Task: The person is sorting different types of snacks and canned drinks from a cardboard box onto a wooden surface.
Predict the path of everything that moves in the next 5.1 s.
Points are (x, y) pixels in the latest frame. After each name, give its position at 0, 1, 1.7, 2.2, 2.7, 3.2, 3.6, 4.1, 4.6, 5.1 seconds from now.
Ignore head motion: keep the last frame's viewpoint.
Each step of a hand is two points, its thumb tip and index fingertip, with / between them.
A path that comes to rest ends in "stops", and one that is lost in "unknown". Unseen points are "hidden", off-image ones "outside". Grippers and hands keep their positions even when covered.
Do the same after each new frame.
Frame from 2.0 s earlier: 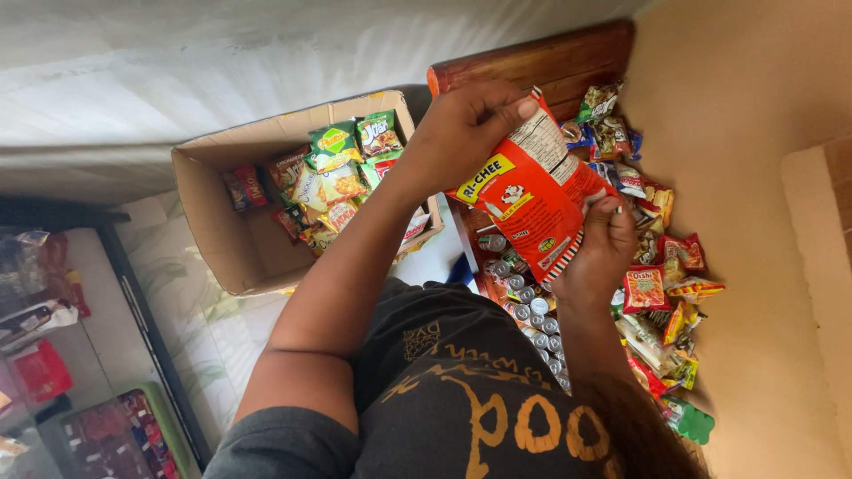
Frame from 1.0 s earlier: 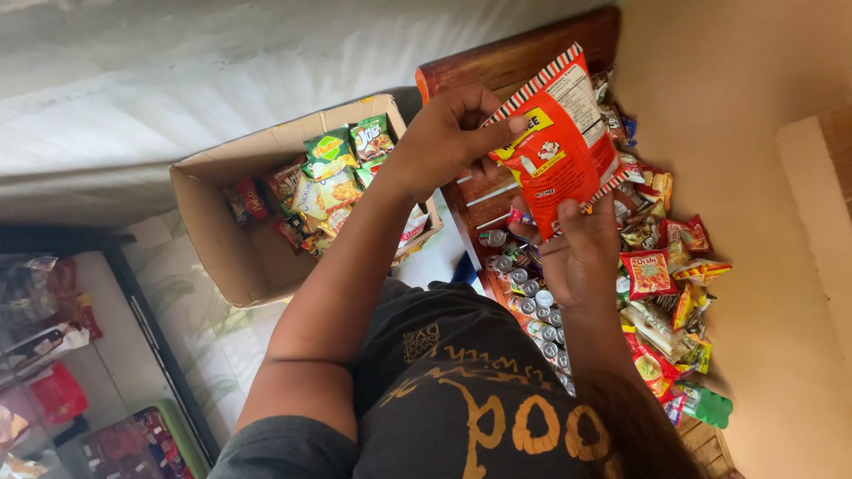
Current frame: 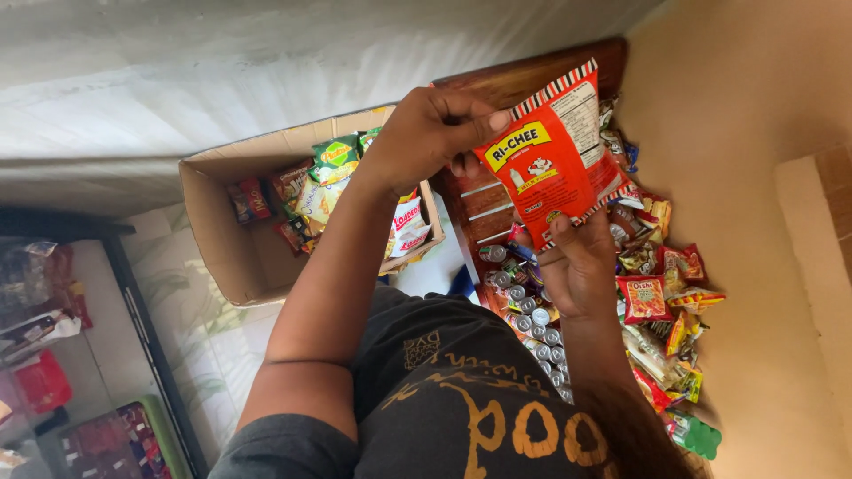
red Ri-Chee snack bag: (555, 157) (554, 161) (593, 147) (517, 141) (519, 173) (526, 164) (532, 160) (533, 157) (538, 177) (441, 226)
left hand: (503, 120)/(503, 131) (498, 121)/(500, 129) (489, 112)/(484, 106) (512, 116)/(514, 116) (522, 152)/(517, 143) (507, 170)/(504, 125) (502, 175)/(500, 127) (511, 204)/(513, 148) (518, 218)/(519, 164) (423, 209)/(412, 201)
right hand: (560, 218)/(569, 179) (588, 210)/(576, 186) (613, 207)/(610, 191) (521, 215)/(516, 196) (548, 211)/(581, 147) (543, 202)/(577, 142) (548, 197)/(580, 137) (541, 211)/(583, 133) (543, 221)/(586, 146) (436, 214)/(443, 171)

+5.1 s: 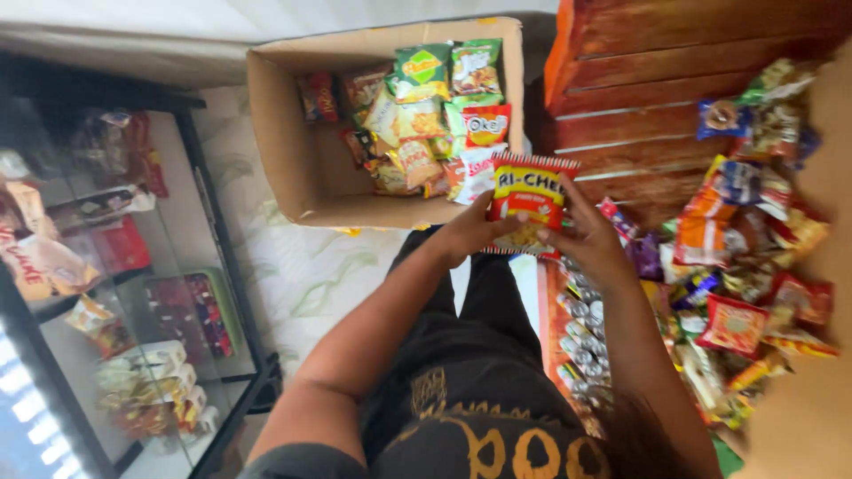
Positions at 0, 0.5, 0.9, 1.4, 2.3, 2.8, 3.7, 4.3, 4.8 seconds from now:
red Ri-Chee snack bag: (528, 202) (443, 158) (430, 151) (417, 145) stops
yellow Oishi Cracklings bag: hidden hidden hidden hidden (791, 228) (729, 217) (655, 257) (735, 276) (704, 241)
small red Oishi snack packet: (733, 325) (733, 325) (733, 325) (733, 325) (710, 243) hidden hidden (670, 316) (670, 316)
left hand: (525, 220)/(510, 194) (440, 154)/(434, 149) (451, 166)/(444, 161) (591, 173)/(597, 162) (728, 236)/(742, 204) (734, 207)/(734, 188) (686, 232)/(671, 200) (682, 253)/(697, 209) (662, 217)/(659, 212)
right hand: (540, 234)/(564, 174) (466, 147)/(473, 104) (494, 160)/(492, 132) (619, 178)/(629, 163) (767, 236)/(781, 226) (762, 219)/(771, 205) (734, 258)/(730, 243) (773, 292)/(790, 275) (812, 240)/(798, 229)

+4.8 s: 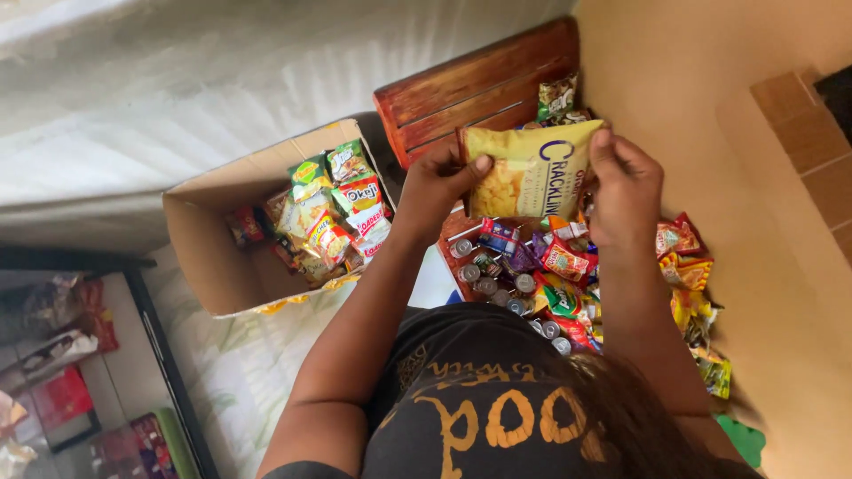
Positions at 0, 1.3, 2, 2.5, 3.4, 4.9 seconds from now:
yellow Oishi Cracklings bag: (528, 170) (478, 175) (489, 175) (476, 177) (451, 190) (449, 162)
left hand: (482, 159)/(484, 160) (487, 184)/(477, 157) (496, 209)/(482, 163) (476, 193)/(455, 151) (420, 150)/(421, 145) (434, 211)/(383, 141)
right hand: (599, 135)/(589, 134) (502, 139)/(512, 126) (517, 131)/(513, 135) (497, 151)/(493, 144) (470, 147)/(470, 153) (491, 180)/(485, 128)

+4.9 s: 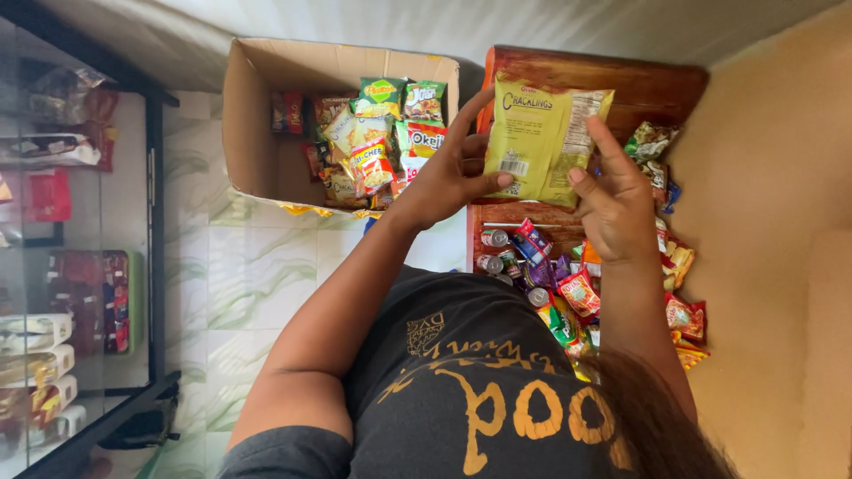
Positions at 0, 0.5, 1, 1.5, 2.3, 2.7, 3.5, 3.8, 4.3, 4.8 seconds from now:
yellow Oishi Cracklings bag: (543, 142) (534, 147) (533, 148) (501, 160) (495, 152) (537, 135) (578, 143) (564, 140) (564, 156) (562, 170)
left hand: (511, 183)/(490, 91) (509, 164)/(505, 127) (507, 172)/(507, 133) (496, 133)/(496, 129) (481, 102)/(486, 96) (516, 133)/(498, 98) (542, 173)/(548, 102) (519, 158)/(524, 102) (518, 171)/(535, 117) (523, 189)/(541, 133)
right hand: (572, 178)/(590, 124) (565, 170)/(582, 132) (568, 168)/(571, 152) (540, 184)/(544, 158) (534, 194)/(516, 186) (566, 184)/(550, 177) (568, 188)/(572, 166) (575, 181)/(566, 162) (589, 167)/(592, 148) (592, 161)/(598, 145)

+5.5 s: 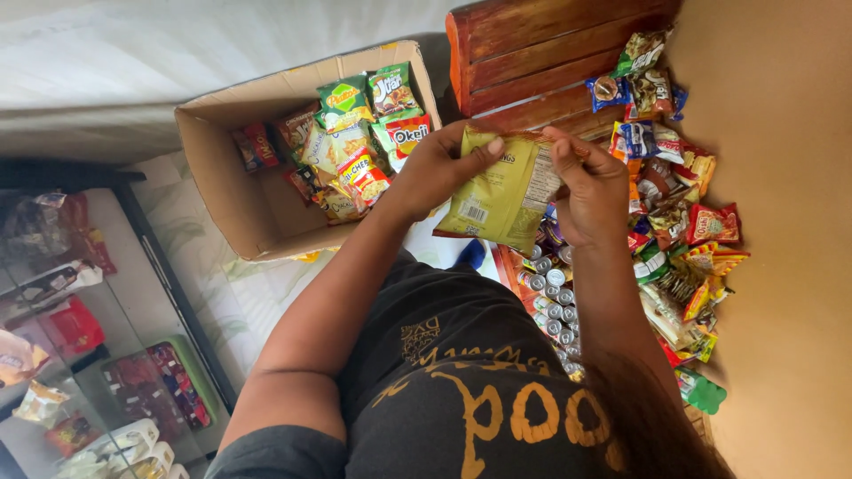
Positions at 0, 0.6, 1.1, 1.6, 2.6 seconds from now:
yellow Oishi Cracklings bag: (502, 188) (496, 184) (499, 191) (487, 191) (458, 174)
left hand: (500, 147)/(505, 146) (487, 135)/(490, 147) (479, 138)/(471, 148) (458, 133)/(463, 147) (456, 173)/(462, 161)
right hand: (561, 145)/(554, 134) (545, 163)/(538, 152) (515, 197)/(515, 180) (512, 192)/(507, 178) (491, 195)/(498, 160)

